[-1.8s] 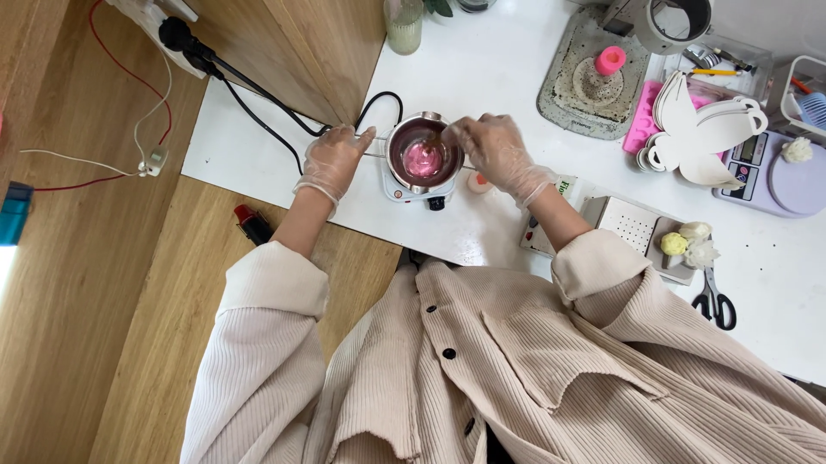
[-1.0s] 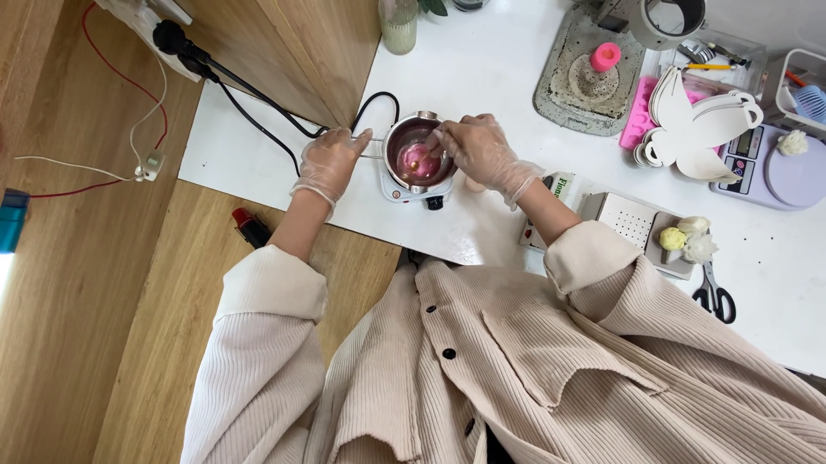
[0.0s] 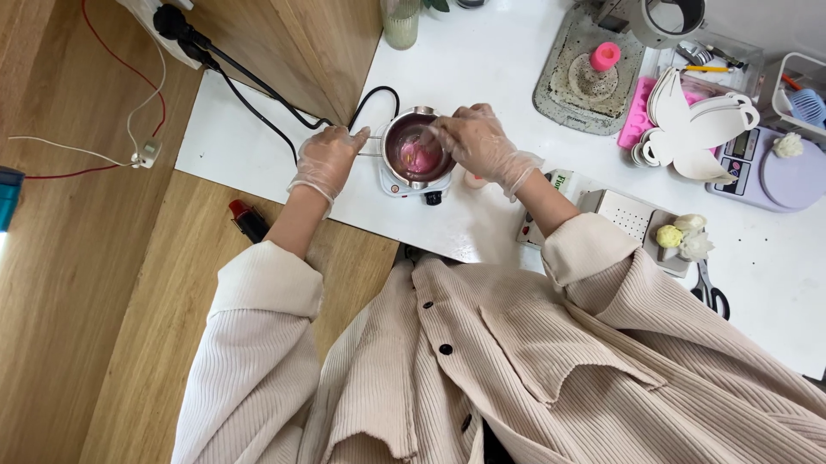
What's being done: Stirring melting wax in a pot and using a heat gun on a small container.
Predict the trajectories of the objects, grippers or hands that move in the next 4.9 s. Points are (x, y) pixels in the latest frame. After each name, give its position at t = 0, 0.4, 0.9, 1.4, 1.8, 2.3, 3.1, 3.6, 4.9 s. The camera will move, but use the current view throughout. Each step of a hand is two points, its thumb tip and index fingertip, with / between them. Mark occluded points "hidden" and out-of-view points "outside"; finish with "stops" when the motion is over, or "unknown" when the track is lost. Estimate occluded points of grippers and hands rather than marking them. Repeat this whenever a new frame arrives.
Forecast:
gold stirring spoon: (422, 148) (426, 136) (423, 142) (428, 143) (436, 151) (435, 149) (429, 133) (438, 138) (421, 134)
left hand: (341, 148)/(365, 129) (337, 152)/(365, 130) (337, 153)/(364, 130) (340, 155)/(364, 134) (340, 156)/(363, 134) (337, 158)/(363, 135) (337, 158)/(363, 133) (335, 163)/(361, 137) (338, 168)/(360, 141)
right hand: (434, 134)/(432, 141) (436, 119)/(437, 125) (437, 128)/(436, 132) (443, 128)/(441, 130) (448, 127)/(449, 137) (449, 119)/(448, 131) (437, 111)/(438, 126) (439, 119)/(441, 130) (438, 106)/(433, 118)

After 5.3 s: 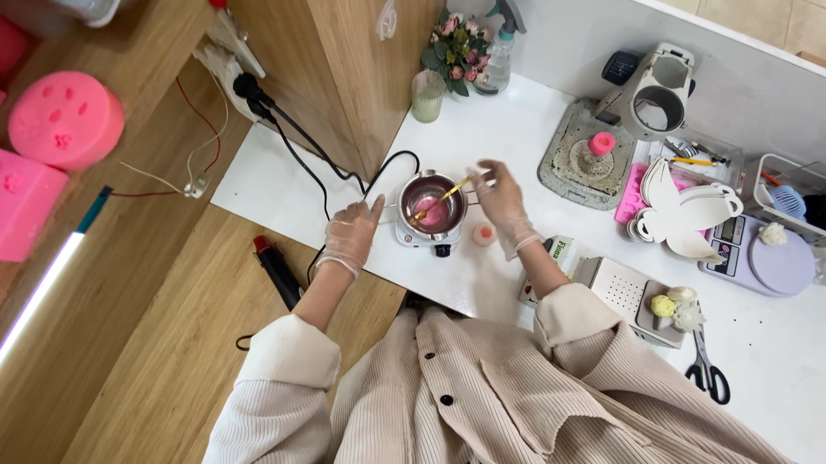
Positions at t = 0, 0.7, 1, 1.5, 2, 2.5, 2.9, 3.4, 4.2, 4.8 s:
black heat gun with red nozzle: (279, 273) (279, 273) (277, 284) (255, 351) (420, 340) (574, 201) (535, 208) (525, 207) (518, 215) (517, 215)
left hand: (361, 227)/(380, 197) (302, 296)/(253, 302) (315, 300)/(291, 310) (272, 384)/(233, 382) (372, 378)/(349, 340) (419, 263)/(426, 239) (462, 267)/(476, 235) (460, 265)/(473, 231) (446, 271)/(464, 236) (443, 282)/(459, 242)
right hand: (468, 172)/(481, 166) (490, 245)/(502, 221) (485, 258)/(499, 227) (362, 352)/(337, 309) (411, 361)/(402, 313) (550, 187)/(604, 170) (529, 186)/(560, 184) (513, 186)/(541, 182) (506, 205)/(529, 195) (504, 201)/(527, 192)

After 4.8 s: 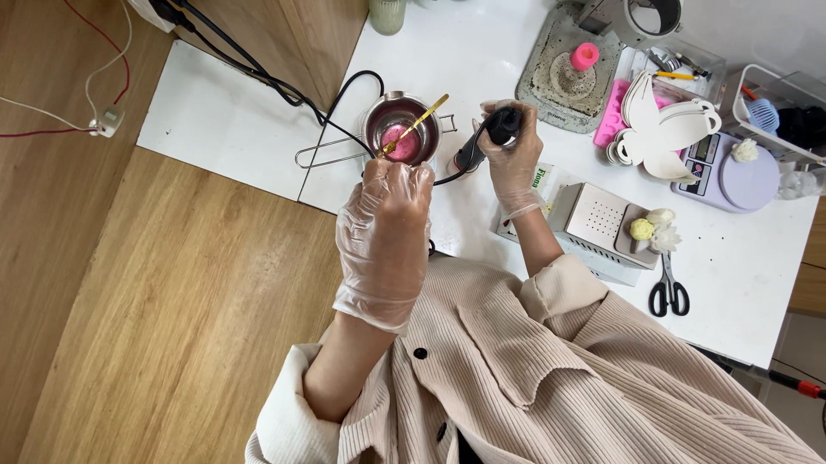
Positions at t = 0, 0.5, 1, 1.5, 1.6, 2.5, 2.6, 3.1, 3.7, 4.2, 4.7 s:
black heat gun with red nozzle: (489, 137) (488, 135) (488, 137) (492, 131) (490, 132) (492, 136) (490, 138) (492, 144) (489, 148) (486, 152) (483, 164)
left hand: (408, 217)/(423, 170) (408, 216)/(422, 172) (404, 215)/(417, 169) (408, 204)/(417, 168) (409, 202)/(416, 167) (408, 218)/(424, 183) (407, 229)/(422, 191) (421, 246)/(408, 233) (405, 277)/(394, 222) (392, 298)/(396, 232) (381, 237)/(354, 270)
right hand: (475, 123)/(500, 109) (475, 122)/(500, 109) (478, 122)/(501, 108) (486, 110)/(510, 102) (484, 112)/(509, 103) (487, 117)/(511, 108) (487, 121)/(510, 113) (480, 142)/(511, 126) (473, 158)/(505, 137) (466, 173)/(496, 144) (461, 196)/(485, 155)

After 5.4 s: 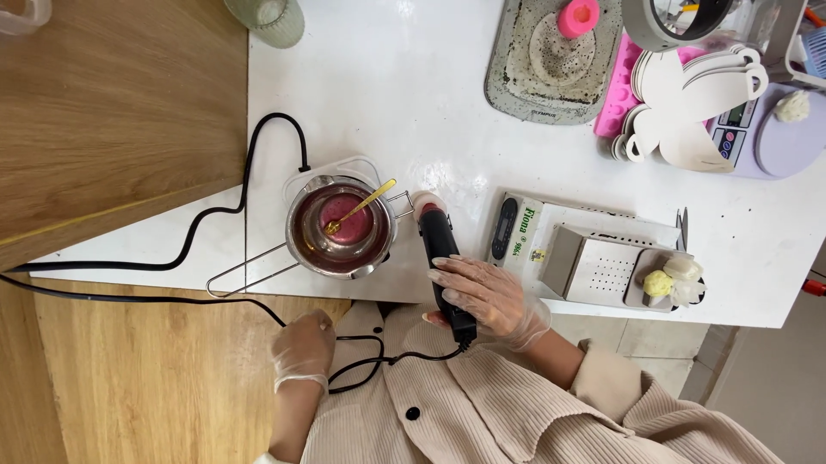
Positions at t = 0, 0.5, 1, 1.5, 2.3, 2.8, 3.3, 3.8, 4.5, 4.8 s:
black heat gun with red nozzle: (447, 273) (469, 271) (497, 252) (500, 247) (475, 269) (519, 307) (524, 360) outside (641, 430) outside
small white silicone mold: (427, 204) (427, 204) (427, 204) (427, 204) (427, 204) (426, 221) (426, 259) (297, 432) outside outside
left hand: (329, 327)/(329, 322) (343, 352)/(356, 353) (348, 388)/(353, 389) (356, 403)/(364, 391) (444, 279)/(428, 253) (436, 240)/(404, 205) (438, 284)/(408, 253) (327, 451)/(252, 439) outside outside
right hand: (425, 316)/(449, 288) (457, 300)/(495, 274) (512, 259)/(558, 247) (539, 239)/(567, 233) (476, 270)/(518, 256) (517, 315)/(573, 310) (518, 375)/(576, 364) outside outside outside

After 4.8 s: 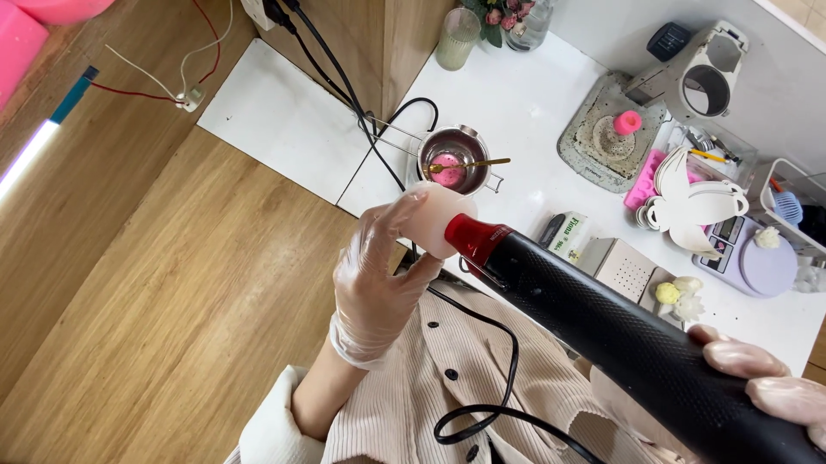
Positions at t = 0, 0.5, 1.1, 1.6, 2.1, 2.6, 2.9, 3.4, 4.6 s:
black heat gun with red nozzle: (626, 342) (572, 340) (560, 338) (559, 336) (508, 255) (471, 248) (441, 245) (321, 230) (296, 201)
small white silicone mold: (438, 218) (402, 236) (399, 236) (398, 234) (358, 222) (335, 221) (319, 218) (203, 322) (453, 229)
left hand: (447, 245)/(419, 192) (414, 257)/(382, 213) (409, 256)/(381, 212) (407, 254)/(380, 211) (376, 239)/(344, 204) (357, 237)/(324, 206) (344, 231)/(306, 201) (237, 321)/(197, 324) (453, 252)/(447, 214)
right hand: (816, 415)/(766, 407) (663, 410)/(670, 346) (618, 422)/(653, 349) (619, 393)/(636, 335) (564, 300)/(619, 245) (497, 283)/(598, 231) (478, 279)/(536, 211) (301, 279)/(282, 272) (499, 248)/(487, 229)

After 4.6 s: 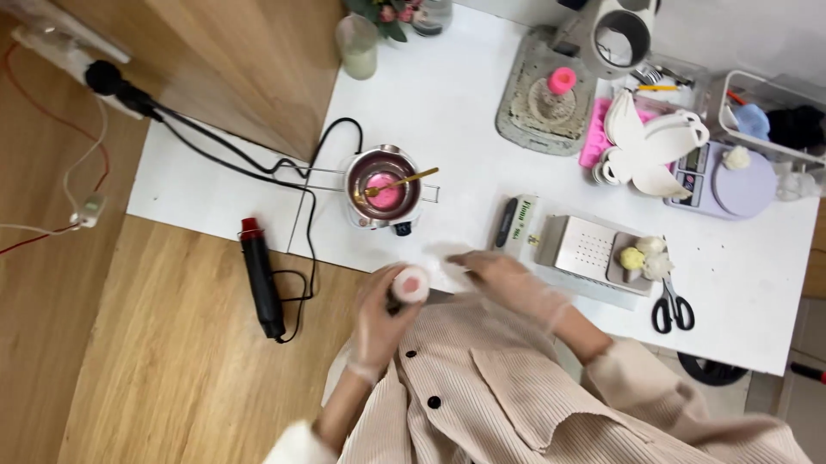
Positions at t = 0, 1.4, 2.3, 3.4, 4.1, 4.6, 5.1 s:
steel melting pot with wire handle: (383, 186) (391, 191) (441, 180) (455, 192) stops
gold stirring spoon: (401, 182) (410, 184) (491, 165) (502, 181) (505, 181) stops
small white silicone mold: (409, 285) hidden (472, 213) stops
left hand: (419, 302)/(401, 266) (344, 209)/(337, 189) (430, 235)/(423, 242) (440, 241)/(431, 244) stops
right hand: (469, 275)/(451, 259) (430, 171)/(427, 166) (527, 152)/(514, 153) (532, 173)/(520, 174) stops

